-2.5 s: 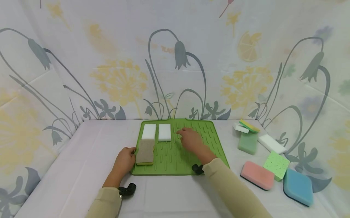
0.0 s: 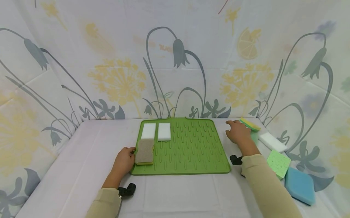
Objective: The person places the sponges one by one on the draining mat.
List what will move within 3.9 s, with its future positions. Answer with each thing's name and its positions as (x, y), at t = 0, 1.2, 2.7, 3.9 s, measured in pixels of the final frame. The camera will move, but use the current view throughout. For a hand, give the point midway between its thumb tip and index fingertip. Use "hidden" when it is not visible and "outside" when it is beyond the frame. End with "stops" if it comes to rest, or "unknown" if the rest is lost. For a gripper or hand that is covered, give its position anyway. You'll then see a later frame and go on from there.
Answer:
right hand: (227, 126) (233, 126) (230, 123) (217, 132)

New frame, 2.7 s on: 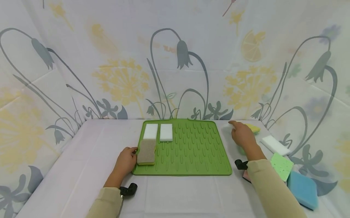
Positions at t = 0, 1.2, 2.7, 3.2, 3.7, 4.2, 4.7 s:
white rectangular sponge: hidden (217, 130) (194, 140) (184, 142) (175, 145) (169, 147) (166, 149)
right hand: (232, 125) (219, 133) (196, 146) (187, 148) (178, 151) (171, 153) (166, 153)

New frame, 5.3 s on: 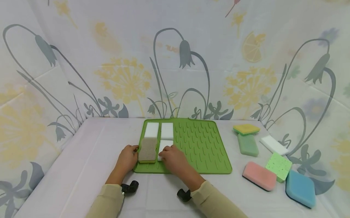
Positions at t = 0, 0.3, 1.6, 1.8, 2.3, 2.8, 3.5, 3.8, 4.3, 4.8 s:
right hand: (162, 155) (163, 157) (170, 154) (175, 152) (188, 145) (200, 139) (209, 132) (213, 128) (222, 127) (230, 125)

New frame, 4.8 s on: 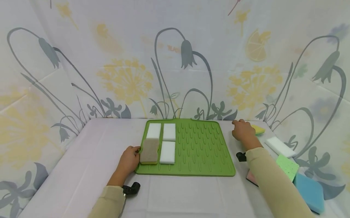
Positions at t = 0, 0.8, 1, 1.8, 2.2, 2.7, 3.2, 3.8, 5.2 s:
yellow sponge with green scouring side: (258, 130) (258, 129) (257, 129) (257, 129) (258, 129) (253, 128) (240, 124) (227, 123) (201, 125)
right hand: (234, 126) (236, 128) (236, 128) (238, 129) (240, 129) (236, 129) (229, 127) (221, 129) (200, 132)

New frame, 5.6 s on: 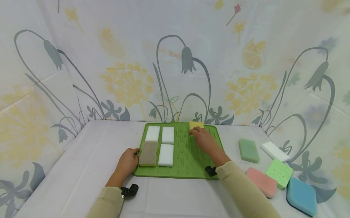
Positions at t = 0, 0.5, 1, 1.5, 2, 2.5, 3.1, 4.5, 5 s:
yellow sponge with green scouring side: (196, 126) (190, 127) (186, 128) (184, 130) (183, 130) (183, 130) (183, 133) stops
right hand: (194, 135) (188, 136) (184, 137) (181, 139) (180, 140) (180, 141) (181, 142) (203, 143) (213, 143)

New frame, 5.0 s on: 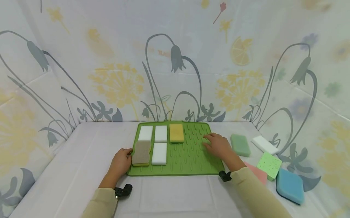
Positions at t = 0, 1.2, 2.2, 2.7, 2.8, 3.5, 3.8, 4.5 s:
plain pale green sponge: (240, 145) (240, 145) (237, 141) (237, 141) (236, 140) (231, 137) (225, 137) (213, 142)
right hand: (205, 140) (229, 142) (233, 148) (233, 147) (232, 146) (227, 144) (222, 144) (211, 148)

